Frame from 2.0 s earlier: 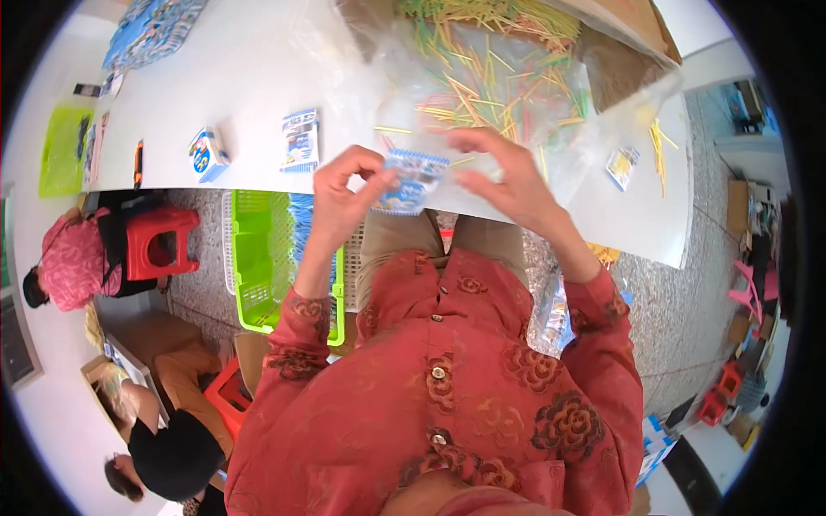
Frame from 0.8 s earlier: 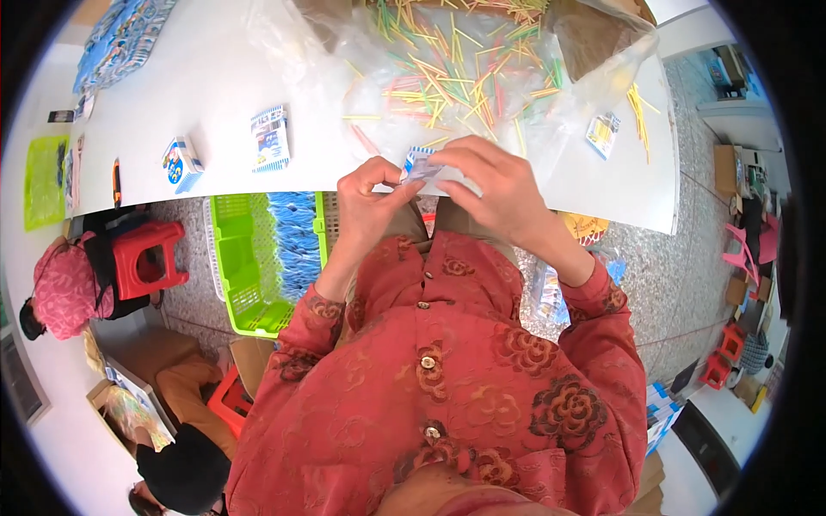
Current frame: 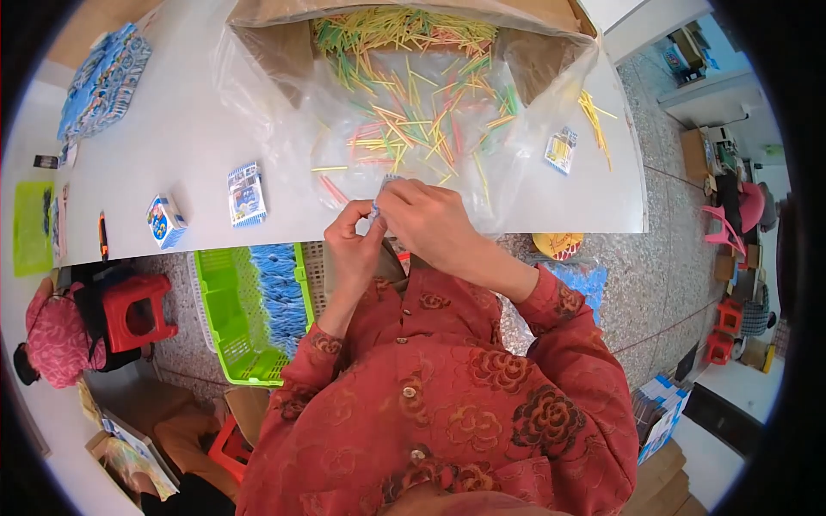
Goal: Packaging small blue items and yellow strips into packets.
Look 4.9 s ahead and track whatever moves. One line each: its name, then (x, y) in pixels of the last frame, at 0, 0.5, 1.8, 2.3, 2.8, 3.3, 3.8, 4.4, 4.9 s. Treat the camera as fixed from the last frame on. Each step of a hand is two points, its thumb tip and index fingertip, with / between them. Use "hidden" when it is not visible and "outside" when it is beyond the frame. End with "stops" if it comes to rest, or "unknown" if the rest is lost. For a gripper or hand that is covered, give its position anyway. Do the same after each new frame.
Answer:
blue and white packet: (385, 196) (370, 178) (383, 203) (375, 197) (382, 185) (386, 182) (394, 177) (394, 163) (393, 164)
bunch of yellow strips: hidden hidden hidden hidden (417, 130) (421, 144) (417, 145) (402, 144) (404, 147)
left hand: (382, 217)/(378, 210) (375, 194)/(369, 195) (381, 212)/(381, 200) (375, 209)/(374, 195) (381, 199)/(377, 195) (386, 195)/(383, 190) (392, 192)/(386, 185) (395, 178)/(391, 171) (394, 178)/(390, 174)
right hand: (387, 215)/(394, 211) (435, 103)/(432, 89) (467, 19)/outside (444, 42)/(456, 44) (420, 138)/(422, 131) (401, 165)/(404, 157) (403, 164)/(404, 156) (407, 122)/(393, 127) (419, 105)/(386, 107)

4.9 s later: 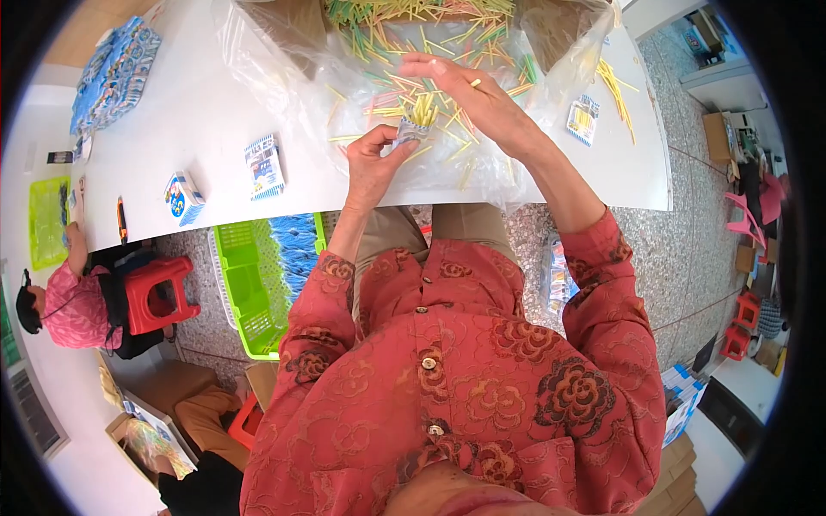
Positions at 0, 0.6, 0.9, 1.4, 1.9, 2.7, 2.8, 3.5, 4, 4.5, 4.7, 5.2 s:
blue and white packet: (412, 132) (421, 137) (422, 136) (420, 131) (419, 130) (512, 166) (568, 156) (591, 125) (581, 123) stops
bunch of yellow strips: (422, 114) (429, 125) (429, 130) (423, 139) (421, 140) hidden hidden hidden hidden hidden hidden hidden
blue and white packet: (265, 166) (265, 166) (265, 166) (265, 166) (265, 166) (265, 166) (265, 166) (265, 166) (266, 163) (256, 159) (248, 164) (358, 178)
left hand: (413, 145)/(409, 141) (420, 152)/(416, 145) (421, 152)/(419, 144) (425, 154)/(424, 141) (395, 132)/(395, 123) (443, 176)/(442, 169) (433, 172)/(434, 166) (252, 167)/(236, 164) (259, 164)/(247, 173) (247, 165)/(243, 170) (240, 168)/(236, 171) (336, 184)/(341, 187)
right hand: (434, 68)/(401, 72) (410, 96)/(394, 98) (411, 112)/(395, 103) (420, 87)/(397, 87) (439, 118)/(443, 120) (491, 175)/(488, 167) (544, 160)/(539, 149) (587, 127)/(596, 121) (602, 131)/(615, 121) (577, 128)/(575, 114) (560, 129)/(554, 116) (394, 166)/(386, 138)

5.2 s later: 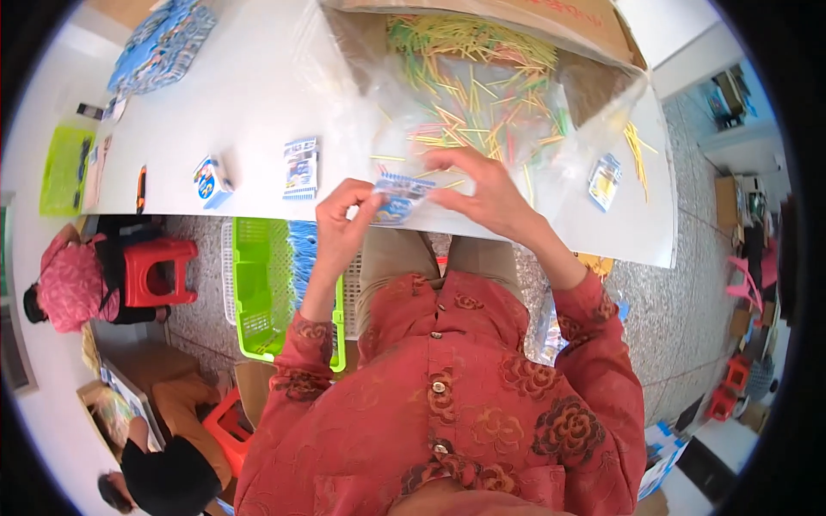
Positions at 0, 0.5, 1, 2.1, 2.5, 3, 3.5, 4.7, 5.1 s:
blue and white packet: (400, 196) (440, 195) (431, 187) (416, 176) (421, 189) (422, 192) (419, 191) (454, 180) (450, 177)
left hand: (375, 199)/(379, 202) (423, 214)/(421, 208) (424, 208)/(421, 206) (412, 197)/(409, 191) (420, 207)/(418, 199) (423, 212)/(420, 203) (419, 211)/(416, 202) (445, 193)/(441, 190) (443, 195)/(440, 189)
right hand: (435, 192)/(433, 164) (443, 193)/(443, 185) (450, 188)/(447, 159) (517, 98)/(518, 84) (545, 59)/(548, 45) (589, 140)/(598, 121) (532, 58)/(541, 42) (479, 157)/(475, 151) (471, 164)/(469, 158)

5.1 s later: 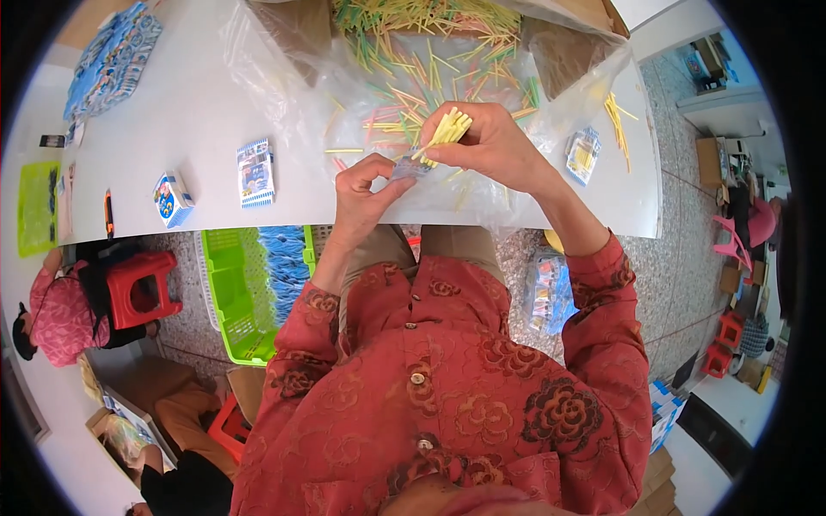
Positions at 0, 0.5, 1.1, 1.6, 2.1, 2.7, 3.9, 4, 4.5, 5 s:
blue and white packet: (409, 168) (413, 164) (411, 149) (422, 153) (442, 162) (552, 198) (571, 165) stops
bunch of yellow strips: (444, 135) (437, 139) (417, 151) (418, 165) (435, 175) (535, 201) hidden hidden hidden hidden
left hand: (406, 184)/(402, 179) (413, 178)/(410, 172) (409, 161)/(411, 146) (404, 152)/(408, 143) (422, 169)/(424, 162) (431, 190)/(437, 182) (255, 165)/(241, 170) (254, 165)/(242, 170) (236, 164)/(232, 164) (237, 165)/(235, 165)
right hand: (429, 155)/(427, 147) (428, 155)/(424, 143) (425, 132)/(407, 117) (444, 140)/(441, 135) (447, 165)/(439, 154) (546, 202)/(546, 193) (581, 182)/(584, 173) (581, 182)/(582, 174) (587, 182)/(586, 175) (544, 166)/(539, 155)

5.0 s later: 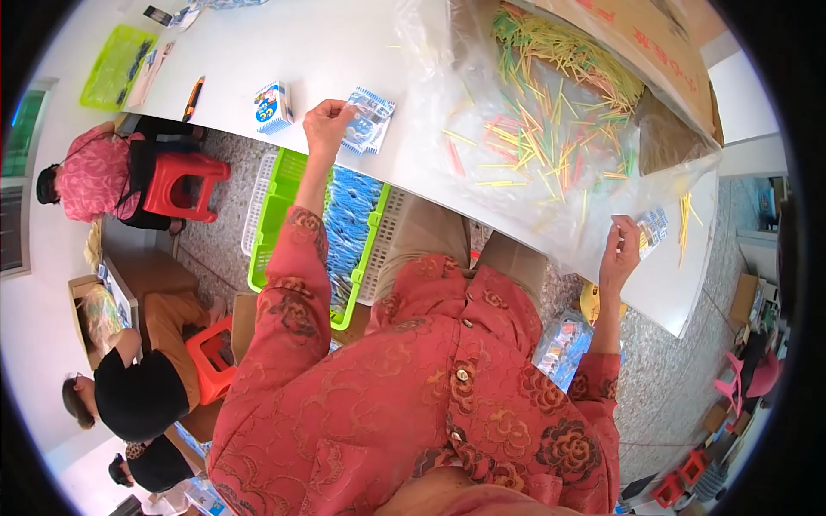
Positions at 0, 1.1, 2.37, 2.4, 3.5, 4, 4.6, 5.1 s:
blue and white packet: (366, 119) (312, 134) (445, 153) (448, 154) (486, 179) (511, 201) (536, 218) (559, 232)
left hand: (350, 108)/(347, 108) (302, 132)/(301, 132) (441, 172)/(430, 175) (444, 173)/(434, 176) (486, 188)/(486, 174) (515, 205)/(504, 200) (535, 220)/(530, 217) (544, 238)/(536, 233)
right hand: (615, 229)/(615, 218) (376, 118)/(389, 123) (463, 149)/(462, 130) (470, 152)/(469, 129) (507, 195)/(508, 182) (524, 211)/(532, 206) (543, 237)/(552, 231) (561, 247)/(566, 249)

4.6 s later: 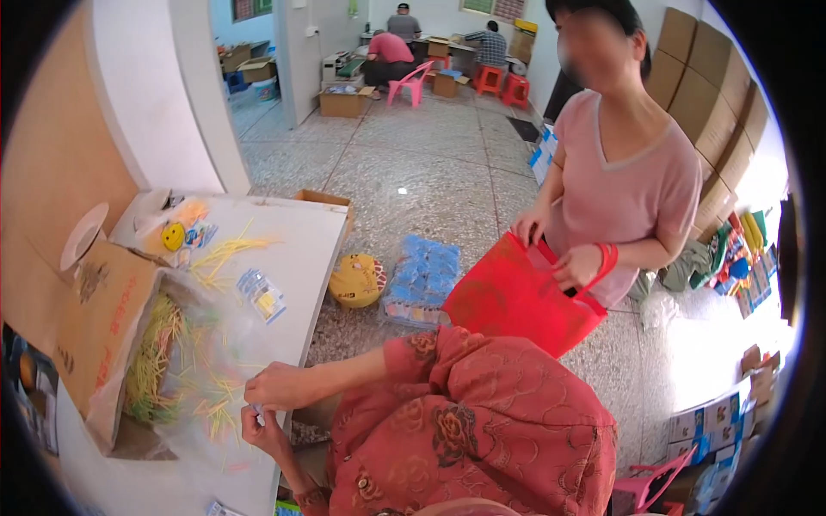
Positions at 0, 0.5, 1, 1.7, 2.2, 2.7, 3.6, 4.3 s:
blue and white packet: (258, 412) (261, 394) (268, 417) (271, 414) (273, 415) (271, 415) (271, 428) (269, 422)
left hand: (265, 406)/(263, 412) (274, 400)/(273, 406) (275, 412)/(274, 421) (279, 407)/(277, 411) (282, 410)/(281, 415) (281, 409)/(281, 413) (285, 421)/(282, 423) (282, 419)/(283, 417)
right hand: (268, 407)/(261, 400) (269, 394)/(270, 388) (270, 408)/(271, 400) (275, 405)/(273, 399) (272, 407)/(271, 402) (272, 410)/(267, 401) (276, 427)/(266, 420) (275, 423)/(266, 416)

